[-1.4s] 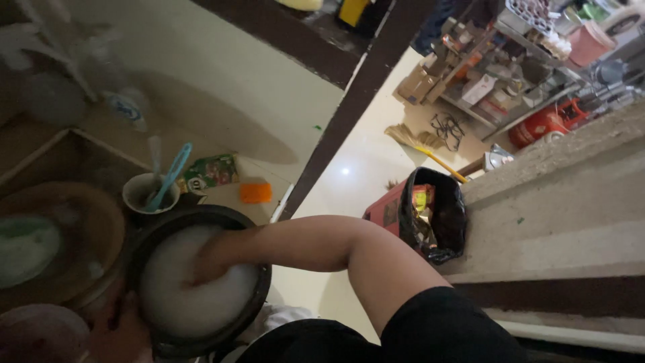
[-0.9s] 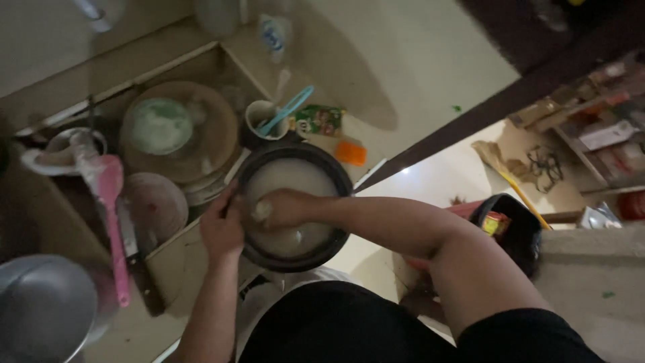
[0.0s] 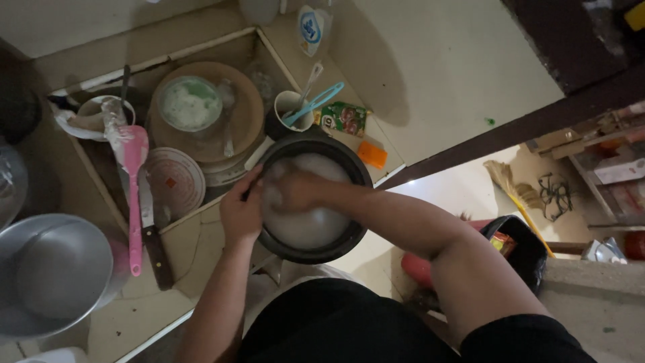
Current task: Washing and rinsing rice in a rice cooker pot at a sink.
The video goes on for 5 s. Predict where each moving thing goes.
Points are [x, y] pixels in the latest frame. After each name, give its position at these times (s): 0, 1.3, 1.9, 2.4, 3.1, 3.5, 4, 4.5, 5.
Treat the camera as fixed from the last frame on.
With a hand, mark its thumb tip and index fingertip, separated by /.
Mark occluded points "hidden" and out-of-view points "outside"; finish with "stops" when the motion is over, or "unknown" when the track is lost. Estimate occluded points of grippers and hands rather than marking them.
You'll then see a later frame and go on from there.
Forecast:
black rice cooker pot with rice: [311, 199] [308, 197] [306, 196] [307, 192] stops
right hand: [280, 204]/[284, 186] [290, 188]/[282, 175] [302, 224]/[288, 219] [307, 210]/[308, 181] [307, 213]/[295, 185] [305, 211]/[301, 197] [283, 202]/[280, 182] [284, 207]/[284, 186] [277, 210]/[282, 192]

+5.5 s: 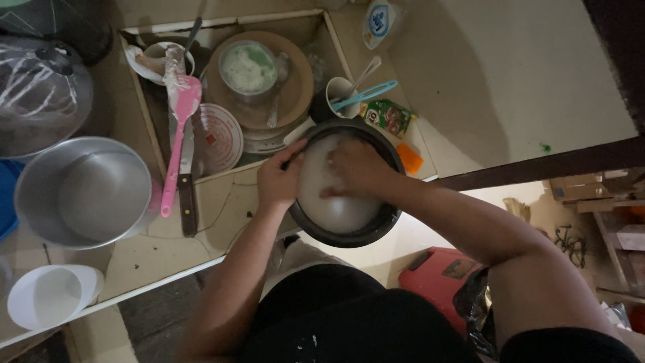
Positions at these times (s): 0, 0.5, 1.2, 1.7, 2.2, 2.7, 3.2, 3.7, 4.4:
black rice cooker pot with rice: [343, 184] [343, 183] [315, 186] [252, 145] [176, 114] [135, 109] [116, 106] [110, 105] [100, 103]
left hand: [301, 154]/[303, 142] [299, 160]/[293, 137] [270, 194]/[266, 165] [202, 171]/[181, 132] [107, 143]/[80, 100] [62, 141]/[37, 102] [49, 144]/[19, 98] [41, 143]/[1, 89] [33, 144]/outside
right hand: [324, 194]/[333, 163] [350, 213]/[350, 202] [312, 204]/[291, 173] [301, 106]/[293, 89] [260, 68]/[249, 71] [228, 71]/[211, 80] [206, 74]/[187, 83] [200, 79]/[183, 83] [189, 82]/[172, 88]

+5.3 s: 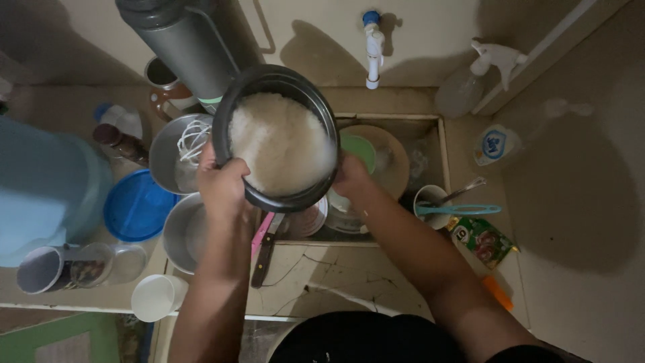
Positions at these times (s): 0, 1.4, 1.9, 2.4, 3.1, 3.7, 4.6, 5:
black rice cooker pot with rice: [276, 138] [287, 177] [288, 177] [292, 175] [286, 168] [308, 118] [325, 105] [322, 110]
white faucet lever handle: [375, 43] [375, 43] [375, 43] [375, 43] [375, 43] [368, 42] [368, 12] [368, 12]
left hand: [245, 168]/[230, 127] [261, 207]/[240, 169] [266, 208]/[243, 173] [277, 209]/[261, 175] [265, 203]/[243, 169] [269, 145]/[255, 123] [293, 119]/[287, 96] [293, 122]/[287, 101]
right hand: [334, 147]/[320, 146] [350, 161]/[340, 164] [350, 166]/[327, 166] [351, 172]/[330, 172] [344, 167]/[329, 163] [366, 66]/[380, 15] [416, 33]/[394, 41] [412, 48]/[404, 50]

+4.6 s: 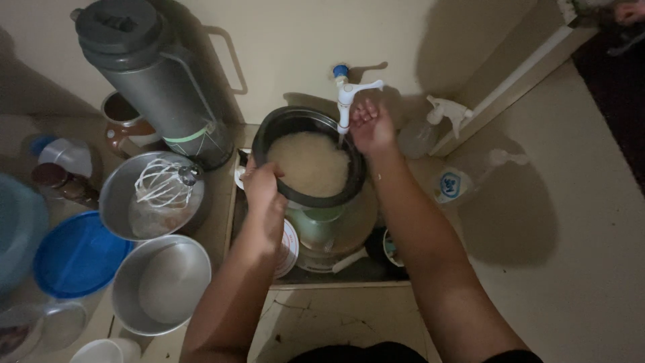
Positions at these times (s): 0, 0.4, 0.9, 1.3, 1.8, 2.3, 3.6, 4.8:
black rice cooker pot with rice: [308, 157] [305, 162] [300, 156] [307, 164] [326, 152] [349, 166] [323, 179] [325, 176]
left hand: [278, 170]/[272, 149] [278, 173]/[272, 153] [273, 169]/[267, 149] [280, 175]/[274, 157] [284, 164]/[281, 155] [303, 174]/[305, 154] [282, 185]/[278, 170] [287, 186]/[284, 164]
right hand: [384, 100]/[366, 104] [378, 110]/[371, 111] [378, 108]/[368, 111] [373, 103]/[363, 110] [378, 124]/[371, 132] [396, 141]/[392, 139] [371, 148]/[373, 144] [378, 97]/[381, 82]

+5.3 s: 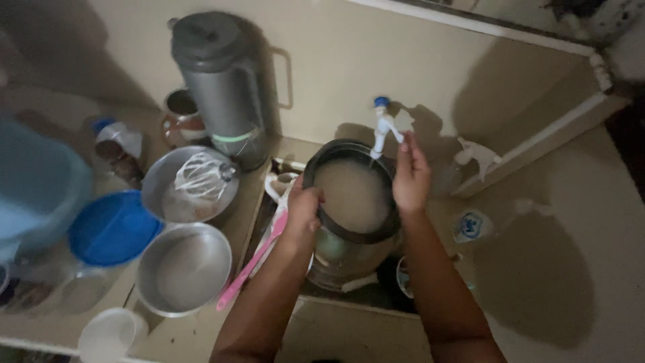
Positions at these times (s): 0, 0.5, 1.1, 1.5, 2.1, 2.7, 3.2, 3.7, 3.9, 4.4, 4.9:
black rice cooker pot with rice: [352, 192] [334, 233] [343, 336] [352, 338] [356, 334] [357, 334] [358, 332] [356, 333] stops
white faucet lever handle: [393, 129] [363, 133] hidden hidden hidden hidden hidden hidden hidden hidden hidden
left hand: [320, 193]/[317, 171] [298, 236]/[291, 211] [297, 325]/[309, 290] [308, 324]/[320, 295] [314, 323]/[323, 291] stops
right hand: [402, 147]/[409, 131] [385, 174]/[389, 150] [360, 332]/[365, 305] [327, 352]/[348, 294] [333, 356]/[332, 332] [334, 358]/[351, 297] [328, 359]/[325, 339] [347, 330]/[343, 312] [345, 325]/[349, 308] [339, 350]/[334, 333] [341, 336]/[353, 331]

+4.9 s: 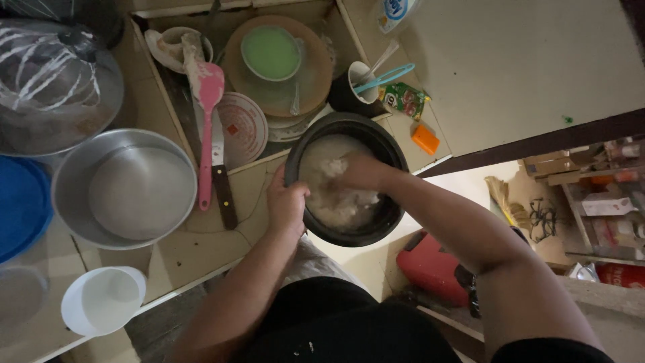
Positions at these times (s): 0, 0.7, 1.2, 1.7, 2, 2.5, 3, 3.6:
right hand: [332, 186]/[338, 176] [332, 218]/[311, 165] [335, 209]/[330, 190] [340, 191]/[327, 165] [333, 222]/[317, 174] [342, 195]/[327, 181] [327, 192]/[328, 167] [343, 212]/[330, 188]

